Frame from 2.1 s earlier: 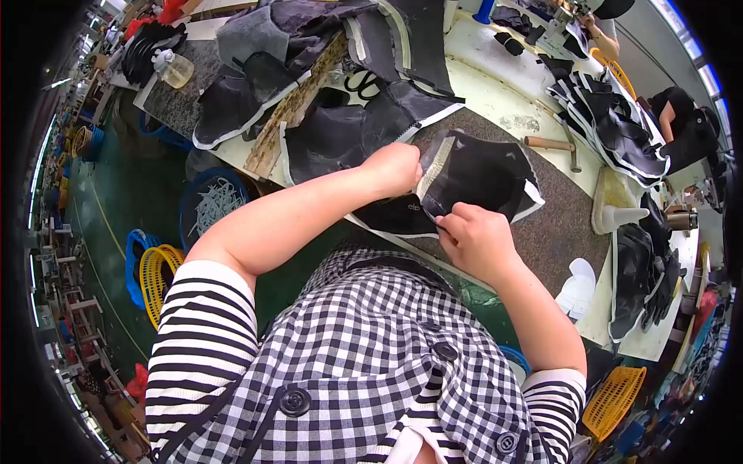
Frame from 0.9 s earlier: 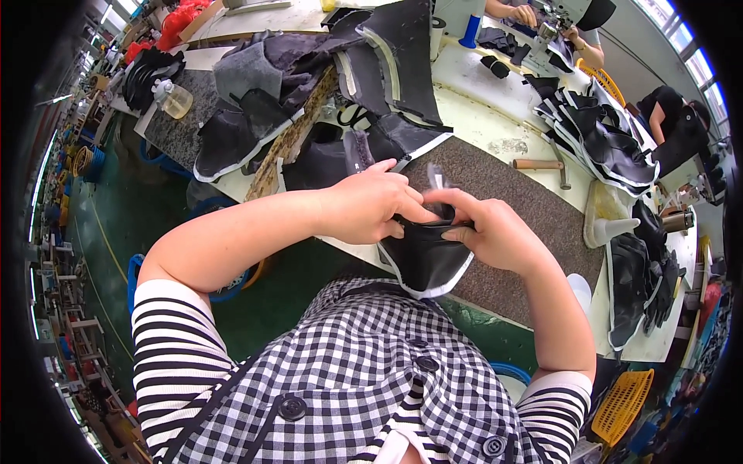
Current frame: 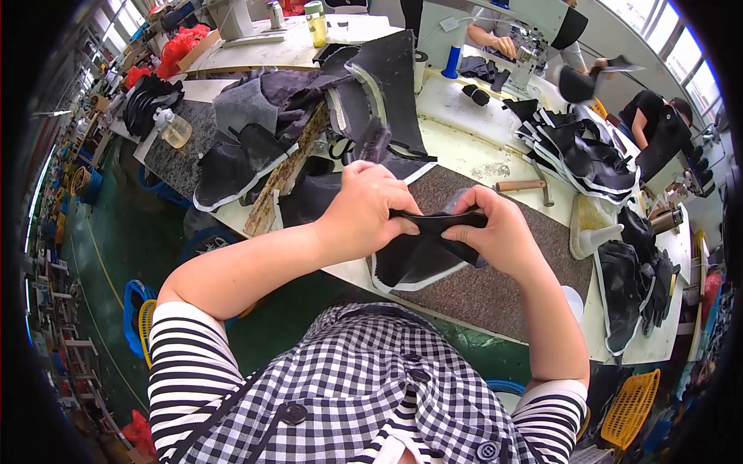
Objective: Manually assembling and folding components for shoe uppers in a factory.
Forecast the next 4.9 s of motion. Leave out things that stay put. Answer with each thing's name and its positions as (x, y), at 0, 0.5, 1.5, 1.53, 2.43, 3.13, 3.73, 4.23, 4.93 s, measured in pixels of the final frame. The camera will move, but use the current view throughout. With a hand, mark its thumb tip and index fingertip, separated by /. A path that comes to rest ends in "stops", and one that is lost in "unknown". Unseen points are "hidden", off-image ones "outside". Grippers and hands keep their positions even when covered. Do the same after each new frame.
black leather shoe upper with metal emblem: (420, 241) (427, 243) (431, 262) (431, 262) (421, 261) (425, 266) (405, 278) (411, 278) (413, 271)
left hand: (410, 228)/(411, 220) (432, 194)/(429, 214) (435, 226)/(431, 237) (434, 229)/(432, 237) (418, 244)/(434, 217) (416, 255)/(433, 238) (408, 249)/(410, 235) (407, 258)/(417, 236) (405, 249)/(415, 231)
right hand: (452, 236)/(461, 216) (443, 223)/(450, 212) (456, 232)/(467, 229) (456, 232)/(467, 229) (457, 242)/(461, 226) (450, 228)/(460, 214) (430, 260)/(438, 256) (429, 233)/(438, 225) (422, 249)/(431, 210)

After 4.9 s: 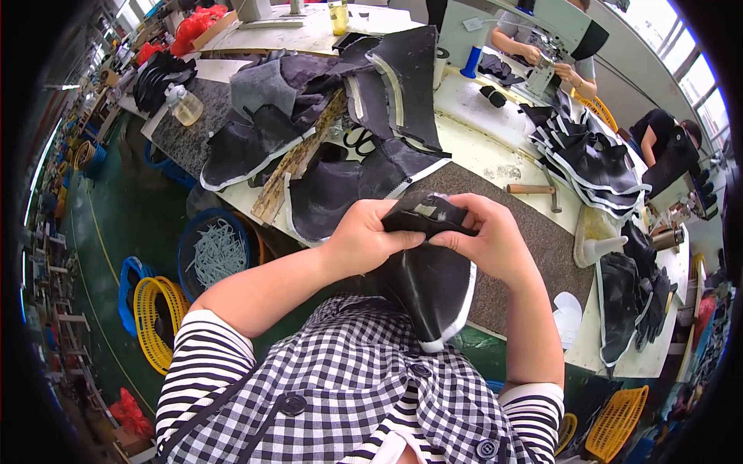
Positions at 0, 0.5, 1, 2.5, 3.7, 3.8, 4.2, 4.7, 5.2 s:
black leather shoe upper with metal emblem: (427, 264) (431, 276) (425, 278) (397, 239) (439, 256) (443, 256) (442, 267) (404, 270) (411, 242)
left hand: (421, 241)/(432, 224) (423, 217)/(427, 210) (430, 219)/(437, 227) (408, 271)/(427, 258) (462, 243)/(462, 231) (463, 242)/(461, 233) (427, 272)/(419, 255) (394, 247)/(400, 234) (411, 292)/(432, 263)
right hand: (438, 243)/(449, 205) (445, 251)/(462, 223) (439, 246)/(459, 223) (444, 242)/(462, 225) (484, 233)/(490, 223) (487, 230)/(492, 219) (484, 230)/(487, 223) (450, 242)/(454, 230) (455, 240)/(469, 228)

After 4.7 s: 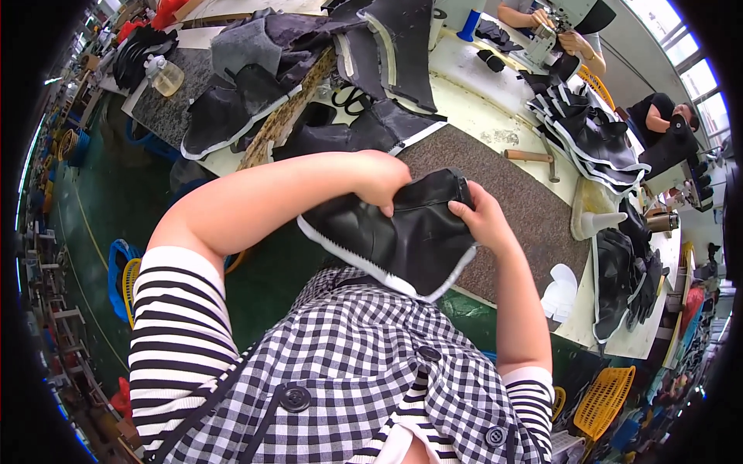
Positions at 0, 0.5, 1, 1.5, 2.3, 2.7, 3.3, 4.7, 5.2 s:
black leather shoe upper with metal emblem: (397, 234) (405, 203) (413, 200) (424, 204) (433, 223) (450, 224) (469, 220) (469, 164) (453, 141)
left hand: (387, 209)/(393, 196) (403, 258)/(426, 228) (382, 260)/(412, 230) (374, 253)/(414, 230) (434, 205)/(453, 179) (471, 202)/(478, 193) (490, 175)/(492, 172) (442, 128)/(462, 138) (439, 116)/(458, 129)
right hand: (447, 205)/(450, 192) (449, 204)/(463, 191) (403, 251)/(416, 211) (434, 308)/(425, 295) (458, 232)/(468, 215) (475, 217)/(482, 206) (492, 229)/(497, 228) (488, 205)/(502, 191) (472, 199)/(488, 205)

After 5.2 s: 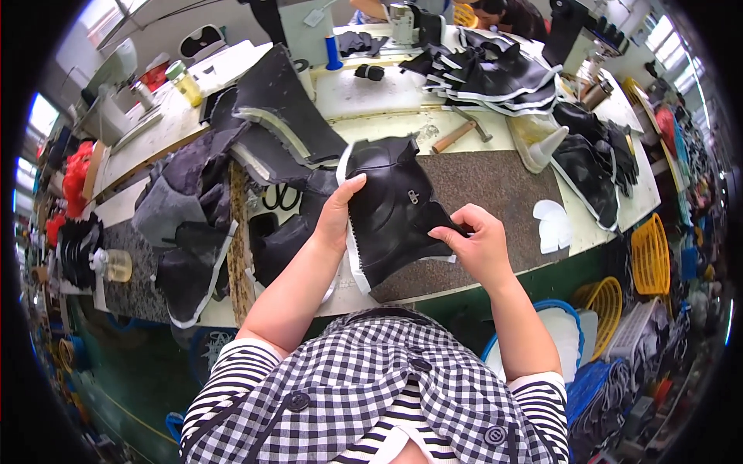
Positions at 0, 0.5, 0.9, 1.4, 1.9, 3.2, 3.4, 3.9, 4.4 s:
black leather shoe upper with metal emblem: (392, 211) (438, 222) (487, 217) (594, 218) (583, 177) stops
inside-out dark gray shoe upper with white trim: (300, 230) (300, 230) (300, 230) (300, 230) (300, 230) (300, 230) (300, 230) (334, 237) (406, 199)
left hand: (364, 179)/(386, 176) (419, 189)/(440, 192) (471, 202)/(479, 203) (501, 284)/(505, 268) (451, 259)/(447, 254) (245, 246)/(246, 241) (280, 243)/(279, 240) (323, 251)/(313, 218) (393, 277)/(401, 239)
right hand: (436, 232)/(451, 226) (470, 242)/(481, 249) (511, 238)/(514, 231) (611, 239)/(610, 228) (585, 173)/(594, 163) (438, 237)/(428, 226) (421, 234)/(414, 221) (339, 235)/(331, 226) (464, 280)/(463, 270)

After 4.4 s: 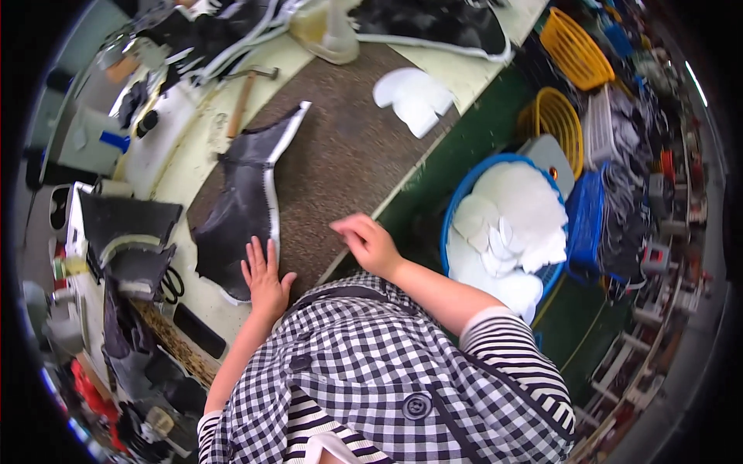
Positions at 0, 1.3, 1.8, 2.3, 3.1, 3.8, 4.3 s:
translucent white toe reinforcement piece: hidden hidden hidden hidden (482, 262) (485, 249) (515, 298)
right hand: (350, 233)/(340, 226) (446, 242)/(448, 231) (446, 237)/(447, 237) (446, 239)/(447, 237) (499, 262)/(501, 257) (489, 258)/(489, 253) (514, 313)/(519, 309)

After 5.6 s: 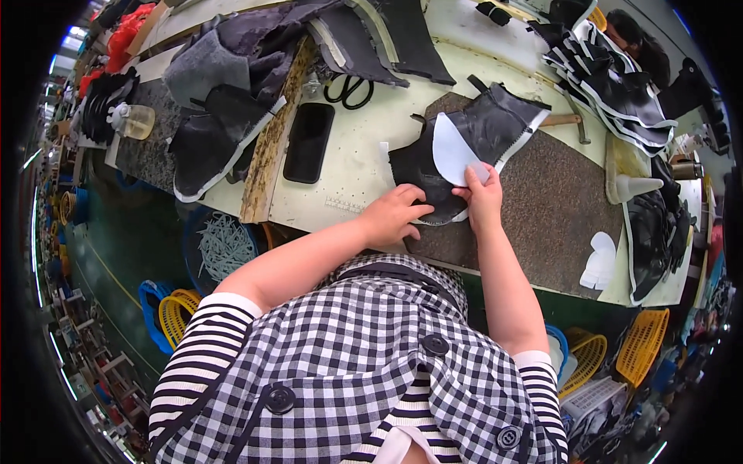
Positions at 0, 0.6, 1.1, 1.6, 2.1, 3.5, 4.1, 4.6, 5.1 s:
inside-out dark gray shoe upper with white trim: (478, 142) (484, 147) (481, 152) (474, 156) (474, 156) (469, 155) (470, 164) (476, 164) (476, 164)
translucent white toe reinforcement piece: (455, 153) (465, 159) (474, 164) (432, 201) (430, 202) (406, 198) (407, 149) stops
stack of white notched heel stiffeners: (599, 261) (599, 261) (599, 261) (599, 261) (599, 261) (599, 261) (588, 259) (590, 265) (582, 280)
left hand: (417, 233)/(432, 209) (431, 224)/(448, 217) (419, 233)/(431, 222) (414, 202)/(404, 192) (411, 202)/(400, 188) (396, 122)/(406, 136) (446, 216)/(467, 204) (562, 259)/(573, 241) (569, 249)/(564, 251)
right hand: (470, 166)/(473, 162) (480, 176)/(477, 171) (484, 185)/(480, 179) (447, 205)/(455, 197) (446, 209)/(451, 194) (464, 208)/(463, 196) (592, 262)/(606, 243) (596, 262)/(607, 254) (607, 279)/(610, 277)

